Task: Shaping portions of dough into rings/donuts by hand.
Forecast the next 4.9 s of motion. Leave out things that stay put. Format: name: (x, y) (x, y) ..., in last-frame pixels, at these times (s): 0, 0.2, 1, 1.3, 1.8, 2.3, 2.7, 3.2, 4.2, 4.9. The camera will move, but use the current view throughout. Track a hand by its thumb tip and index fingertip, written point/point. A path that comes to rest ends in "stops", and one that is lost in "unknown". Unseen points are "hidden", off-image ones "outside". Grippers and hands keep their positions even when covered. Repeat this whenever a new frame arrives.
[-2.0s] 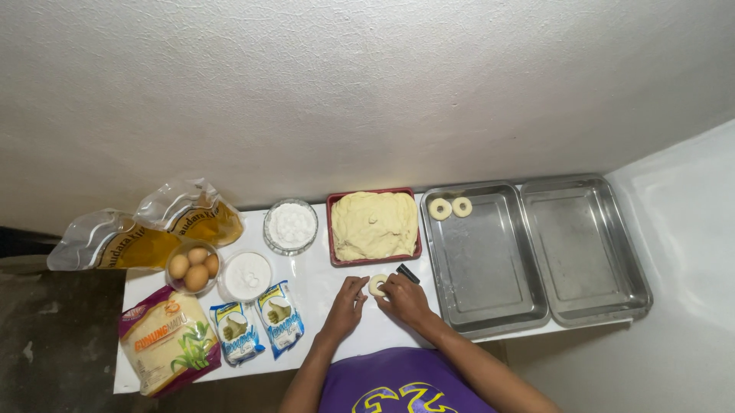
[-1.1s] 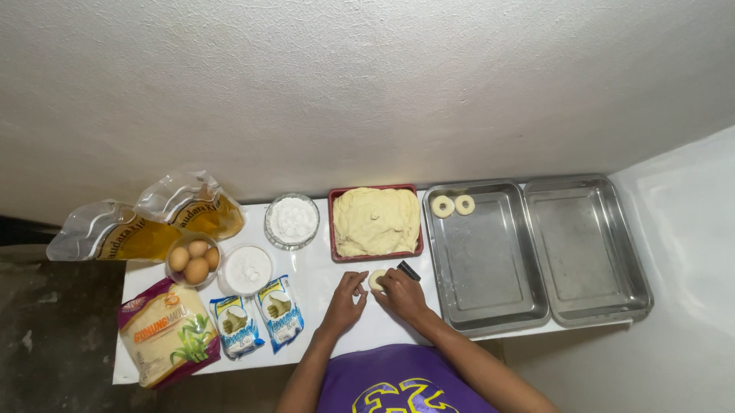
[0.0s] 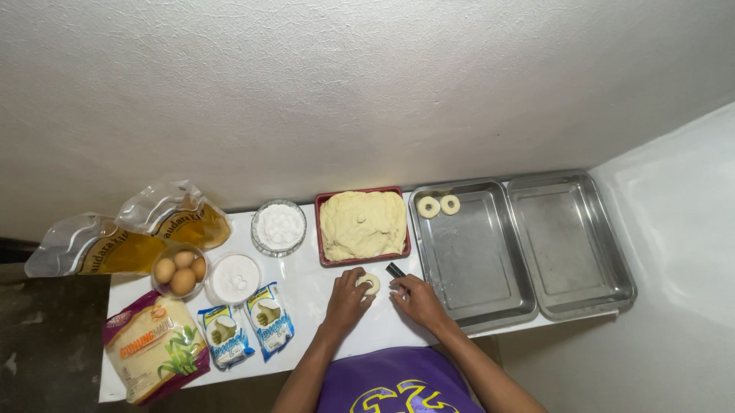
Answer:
left hand: (373, 299)/(370, 285) (377, 298)/(373, 286) (363, 288)/(358, 281) (364, 290)/(362, 280) (361, 289)/(360, 283) (358, 289)/(357, 285) (373, 309)/(373, 291) (381, 312)/(372, 293) (377, 302)/(373, 288) (377, 298)/(373, 284)
right hand: (392, 296)/(392, 284) (386, 301)/(381, 276) (373, 291)/(375, 278) (369, 289)/(371, 278) (369, 292)/(369, 282) (371, 289)/(372, 280) (375, 290)/(379, 284) (392, 296)/(392, 292) (394, 298)/(393, 294) (390, 293)/(389, 288)

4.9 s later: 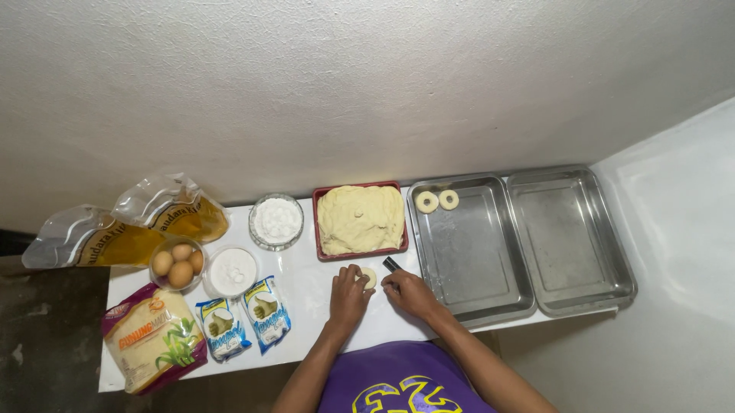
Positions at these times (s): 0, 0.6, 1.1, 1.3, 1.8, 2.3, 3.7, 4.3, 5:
left hand: (373, 293)/(369, 279) (374, 293)/(367, 278) (375, 289)/(369, 279) (378, 293)/(368, 280) (378, 289)/(368, 277) (378, 284)/(370, 276) (367, 292)/(358, 269) stops
right hand: (386, 288)/(385, 283) (387, 289)/(386, 284) (388, 289)/(386, 285) (388, 289)/(386, 285) (387, 288)/(386, 284) (388, 289)/(387, 285) (375, 279)/(376, 264) (373, 275)/(367, 264) (379, 289)/(379, 269)

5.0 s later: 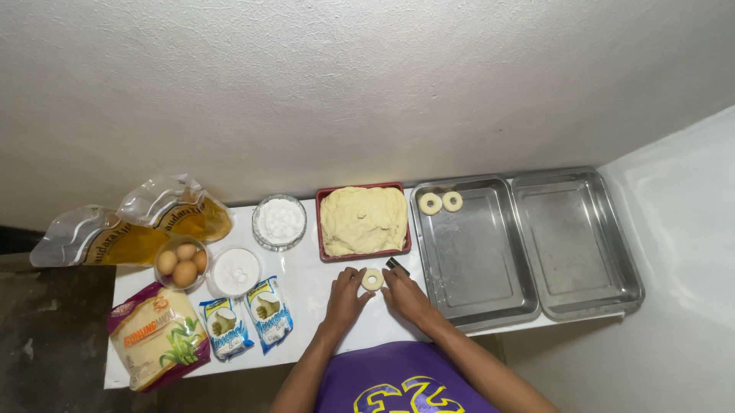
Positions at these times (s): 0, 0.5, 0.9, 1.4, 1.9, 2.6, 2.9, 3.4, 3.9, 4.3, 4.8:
pale dough ring: (372, 280) (374, 281) (370, 280) (362, 288) (358, 299) (356, 299) (361, 287) stops
left hand: (373, 297)/(366, 270) (370, 296)/(366, 272) (355, 293)/(351, 274) (340, 289)/(345, 276) (339, 287)/(346, 281) (333, 301)/(346, 282) (346, 294)/(351, 279) (363, 300)/(357, 275) (363, 299)/(361, 274) (366, 299)/(361, 274) (349, 296)/(347, 276)
right hand: (384, 291)/(384, 270) (384, 289)/(385, 276) (374, 298)/(374, 281) (366, 289)/(370, 285) (357, 320)/(360, 291) (360, 298)/(363, 296) (375, 288)/(377, 275) (369, 298)/(368, 271) (378, 315)/(373, 293) (377, 317)/(372, 292) (365, 304)/(363, 288)

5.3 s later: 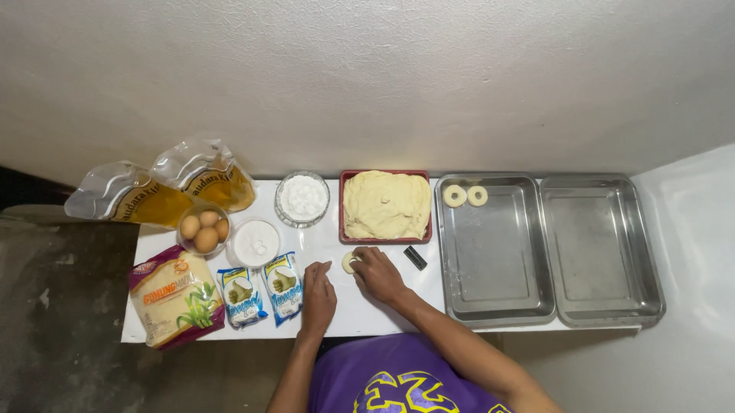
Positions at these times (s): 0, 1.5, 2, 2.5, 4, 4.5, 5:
pale dough ring: (351, 263) (383, 265) (384, 264) (387, 264) (390, 265) (389, 261) (391, 267)
left hand: (326, 281)/(329, 262) (380, 279)/(376, 256) (377, 276)/(374, 255) (375, 271)/(374, 264) (397, 280)/(391, 264) (394, 274)/(390, 263) (393, 281)/(390, 271)
right hand: (355, 277)/(353, 266) (385, 291)/(387, 258) (392, 293)/(392, 262) (398, 300)/(393, 272) (407, 279)/(406, 266) (409, 279)/(407, 272) (408, 279)/(401, 261)

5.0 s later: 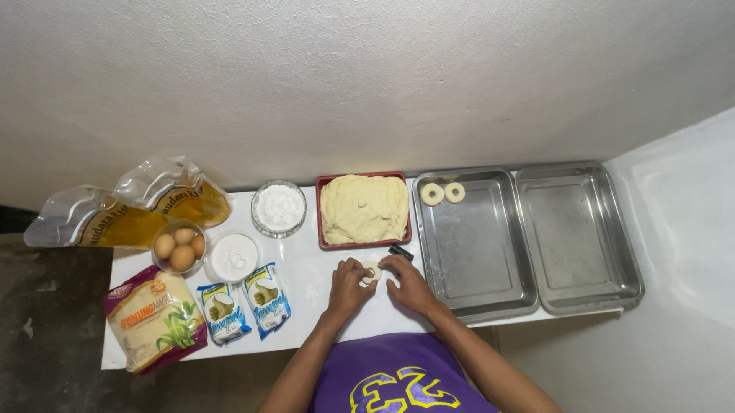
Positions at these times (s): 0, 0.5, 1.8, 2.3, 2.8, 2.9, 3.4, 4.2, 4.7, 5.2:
pale dough ring: (371, 272) (376, 277) (392, 260) (464, 219) (479, 188) stops
left hand: (375, 285)/(371, 275) (379, 291)/(376, 278) (373, 256)/(376, 250) (365, 260)/(371, 260) (362, 265)/(368, 262) (363, 266)/(369, 263) (363, 265)/(370, 262) (369, 265)/(373, 256) (347, 235)/(339, 209) (329, 229)/(325, 216)
right hand: (388, 283)/(380, 265) (387, 274)/(379, 261) (399, 261)/(396, 253) (480, 216)/(470, 212) (494, 185)/(483, 183) (493, 184)/(483, 181) (500, 187)/(491, 185) (411, 228)/(407, 226) (359, 207)/(358, 192) (344, 207)/(342, 197)

